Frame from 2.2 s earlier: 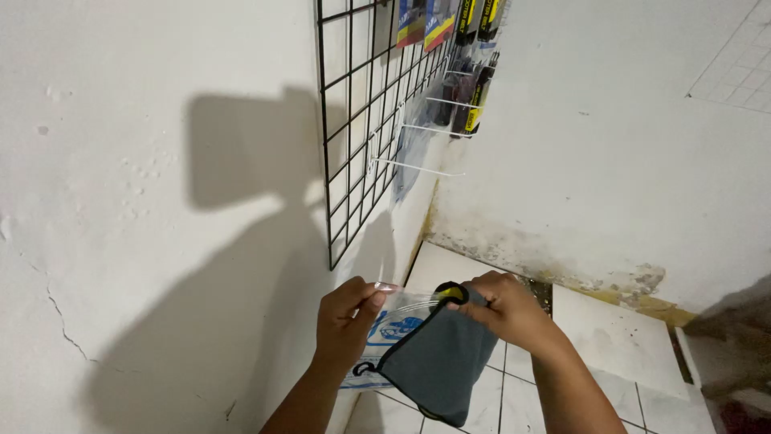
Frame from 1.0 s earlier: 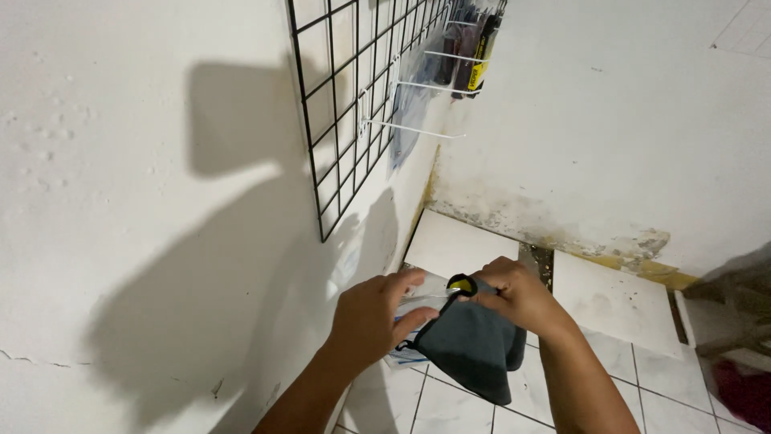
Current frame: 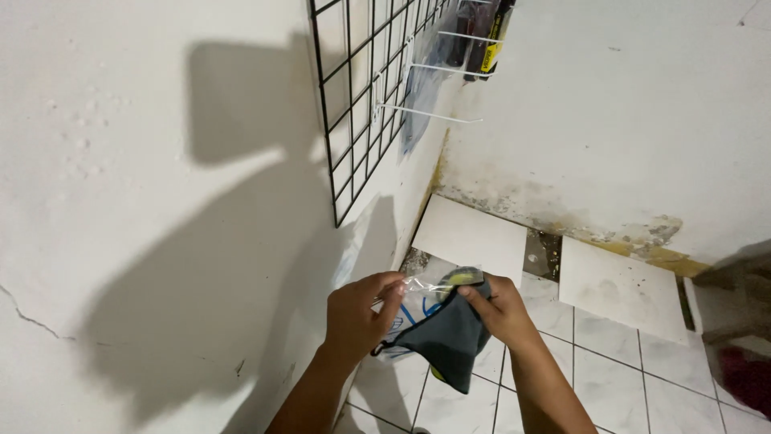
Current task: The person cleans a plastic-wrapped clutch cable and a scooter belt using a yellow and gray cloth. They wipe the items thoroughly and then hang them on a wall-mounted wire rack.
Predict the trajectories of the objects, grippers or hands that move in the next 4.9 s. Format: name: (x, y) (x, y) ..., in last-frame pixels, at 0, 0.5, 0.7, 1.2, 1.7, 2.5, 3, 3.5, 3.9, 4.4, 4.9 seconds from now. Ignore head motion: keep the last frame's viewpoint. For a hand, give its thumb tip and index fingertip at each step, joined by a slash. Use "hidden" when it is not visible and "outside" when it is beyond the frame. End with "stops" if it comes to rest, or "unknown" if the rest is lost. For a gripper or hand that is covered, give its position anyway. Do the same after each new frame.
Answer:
yellow and gray cloth: (448, 332) (433, 353) (426, 330) (419, 348) (421, 350) (443, 349) (424, 336) (442, 344) (455, 342) (468, 302) (435, 341)
clutch cable in clear plastic bag with blue print: (410, 311) (389, 353) (419, 310) hidden hidden (397, 339) (405, 329) (412, 319) (408, 320) (440, 302) hidden
left hand: (401, 290)/(399, 276) (422, 297)/(423, 291) (429, 298)/(429, 291) (431, 294)/(433, 292) (430, 298)/(432, 296) (416, 287)/(418, 288) (433, 297)/(434, 291) (407, 278)/(408, 278) (393, 270)/(396, 276) (435, 294)/(439, 291) (433, 298)/(433, 297)
right hand: (462, 291)/(457, 291) (445, 308)/(451, 324) (454, 308)/(439, 323) (430, 305)/(446, 321) (431, 308)/(442, 325) (457, 313)/(464, 321) (438, 311)/(444, 307) (455, 307)/(458, 304) (473, 316)/(475, 310) (470, 309)/(458, 277) (435, 314)/(435, 310)

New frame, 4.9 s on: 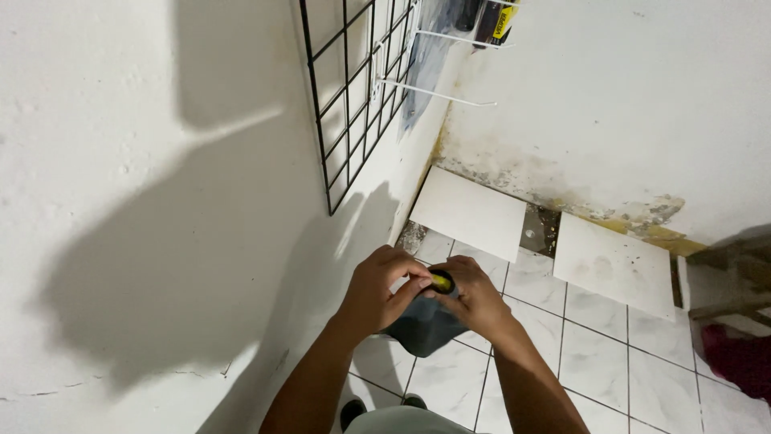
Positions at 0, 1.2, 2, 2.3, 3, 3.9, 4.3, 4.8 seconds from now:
yellow and gray cloth: (426, 321) (467, 331) (471, 336) (507, 313) (439, 334) (500, 316) (522, 304) (471, 314)
clutch cable in clear plastic bag with blue print: hidden (434, 312) (422, 321) (418, 315) (414, 312) (421, 311) (427, 298) (422, 302)
left hand: (427, 280)/(427, 280) (431, 310)/(441, 293) (407, 300)/(414, 295) (388, 292)/(395, 287) (407, 301)/(413, 297) (384, 294)/(390, 290) (379, 293)/(388, 289) (392, 295)/(396, 290)
right hand: (428, 293)/(428, 289) (468, 306)/(470, 295) (490, 305)/(495, 292) (543, 288)/(542, 285) (463, 310)/(454, 284) (536, 288)/(531, 281) (578, 267)/(536, 258) (482, 279)/(478, 272)

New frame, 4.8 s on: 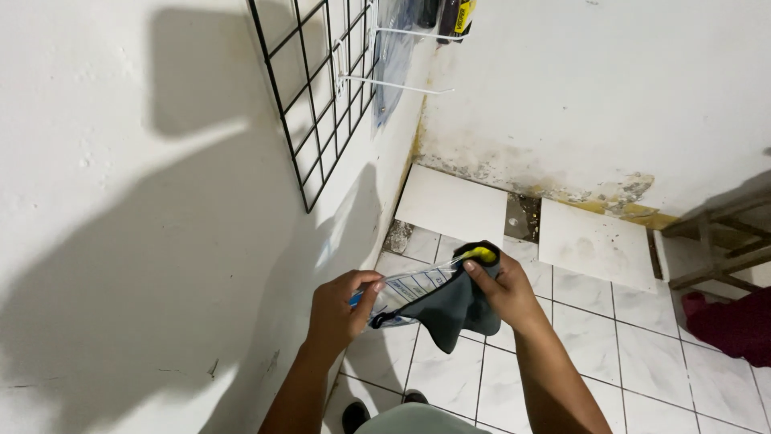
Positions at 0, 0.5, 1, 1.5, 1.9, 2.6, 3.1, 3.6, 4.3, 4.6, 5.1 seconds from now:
yellow and gray cloth: (455, 301) (439, 308) (436, 327) (431, 329) (434, 313) (433, 307) (453, 308) (461, 307) (537, 293) (494, 313) (418, 266)
clutch cable in clear plastic bag with blue print: (407, 293) (427, 284) (333, 316) (328, 328) (327, 331) (412, 286) (410, 289) (404, 287) (415, 241) (415, 236) (464, 245)
left hand: (377, 287)/(381, 283) (420, 284)/(424, 277) (417, 285)/(418, 282) (415, 292)/(416, 291) (418, 296)/(417, 296) (407, 272)/(406, 270) (389, 254)/(387, 254) (372, 247)/(372, 245) (384, 238)/(383, 237) (386, 236)/(383, 235) (405, 256)/(402, 262)
right hand: (463, 266)/(459, 260) (432, 288)/(439, 286) (431, 298)/(439, 295) (431, 302)/(438, 297) (432, 303)/(433, 299) (435, 286)/(444, 279) (467, 275)/(470, 271) (487, 276)/(488, 271) (604, 274)/(576, 259) (539, 258)/(537, 217) (410, 287)/(423, 232)

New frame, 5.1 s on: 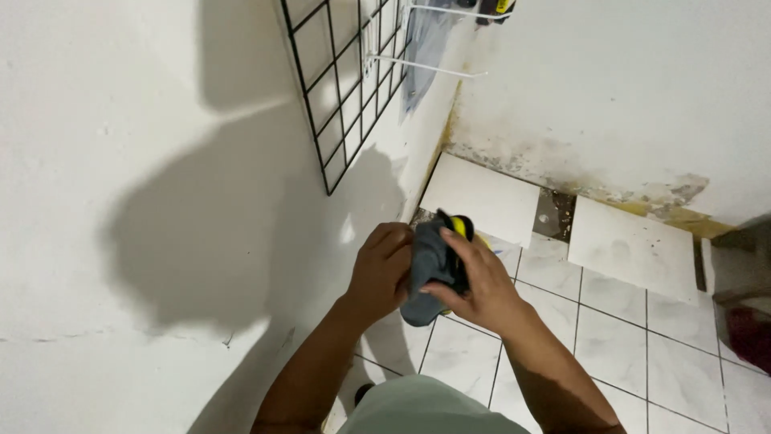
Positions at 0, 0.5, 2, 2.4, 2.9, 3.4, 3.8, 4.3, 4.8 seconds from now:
yellow and gray cloth: (434, 265) (459, 290) (508, 278) (497, 303) (496, 300) (478, 276) (467, 302) (486, 299) (476, 306)
clutch cable in clear plastic bag with blue print: (484, 251) (414, 286) (427, 283) (422, 292) (430, 305) (367, 278) (402, 316) (424, 292) (426, 296)
left hand: (422, 258)/(418, 263) (414, 252)/(417, 252) (331, 252)/(328, 251) (369, 250)/(345, 213) (454, 263)/(451, 260) (461, 275)/(458, 280) (456, 273)/(449, 287) (440, 254)/(443, 256) (447, 266)/(451, 267)
right hand: (424, 286)/(441, 231) (467, 265)/(461, 242) (508, 296)/(545, 235) (492, 283)/(496, 264) (506, 290)/(505, 260) (460, 298)/(509, 237) (461, 288)/(458, 269) (490, 287)/(484, 276) (487, 292)/(480, 276)

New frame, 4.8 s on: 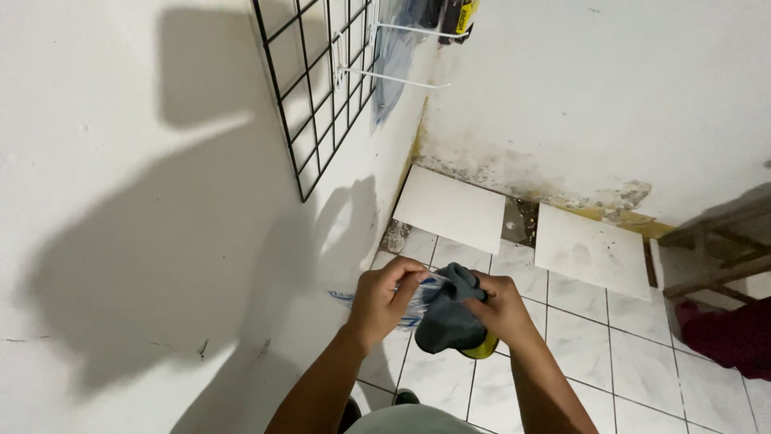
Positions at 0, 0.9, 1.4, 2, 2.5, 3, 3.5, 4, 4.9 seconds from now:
yellow and gray cloth: (453, 313) (487, 325) (500, 289) (495, 276) (498, 238) (437, 200) (461, 186) (441, 221) (414, 240)
clutch cable in clear plastic bag with blue print: (404, 305) (406, 298) (403, 305) (413, 269) (421, 235) (413, 171) stops
left hand: (422, 273)/(426, 274) (350, 255)/(347, 241) (325, 259)/(362, 243) (353, 262)/(363, 233) (366, 268)/(375, 252) (381, 224)/(394, 217) (395, 216)/(402, 212) (379, 234)/(421, 208) (357, 236)/(358, 211)
right hand: (463, 300)/(455, 285) (495, 307)/(487, 290) (493, 317)/(492, 304) (513, 323)/(492, 297) (517, 243)/(536, 200) (402, 233)/(414, 185) (423, 209)/(442, 155) (384, 255)/(403, 193) (365, 278)/(361, 235)

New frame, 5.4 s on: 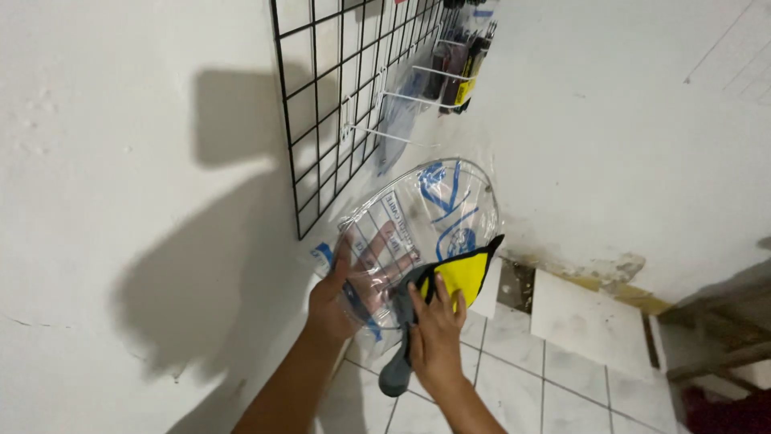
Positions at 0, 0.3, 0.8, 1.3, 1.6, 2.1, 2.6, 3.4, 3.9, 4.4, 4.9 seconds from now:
yellow and gray cloth: (436, 295) (448, 303) (471, 259) (445, 275) (442, 288) (465, 277) (442, 298) (429, 326) (406, 336) (438, 325) (495, 303)
clutch cable in clear plastic bag with blue print: (412, 235) (411, 233) (412, 253) (402, 265) (425, 268) (407, 299) (403, 254) (420, 228) (426, 229) (417, 226) (433, 254)
left hand: (347, 265)/(351, 226) (339, 262)/(342, 219) (341, 279)/(354, 238) (366, 276)/(393, 256) (368, 311)/(376, 297) (354, 336)/(355, 326) (351, 294)/(357, 253) (360, 276)/(352, 236) (366, 275)/(366, 237) (341, 269)/(340, 234) (351, 280)/(350, 243)
right hand: (409, 329)/(404, 290) (428, 322)/(430, 286) (462, 266)/(464, 233) (409, 281)/(410, 241) (400, 302)/(405, 266) (458, 267)/(461, 232) (443, 325)/(434, 285) (418, 361)/(410, 323) (384, 365)/(378, 329) (422, 343)/(425, 307) (521, 266)/(531, 243)

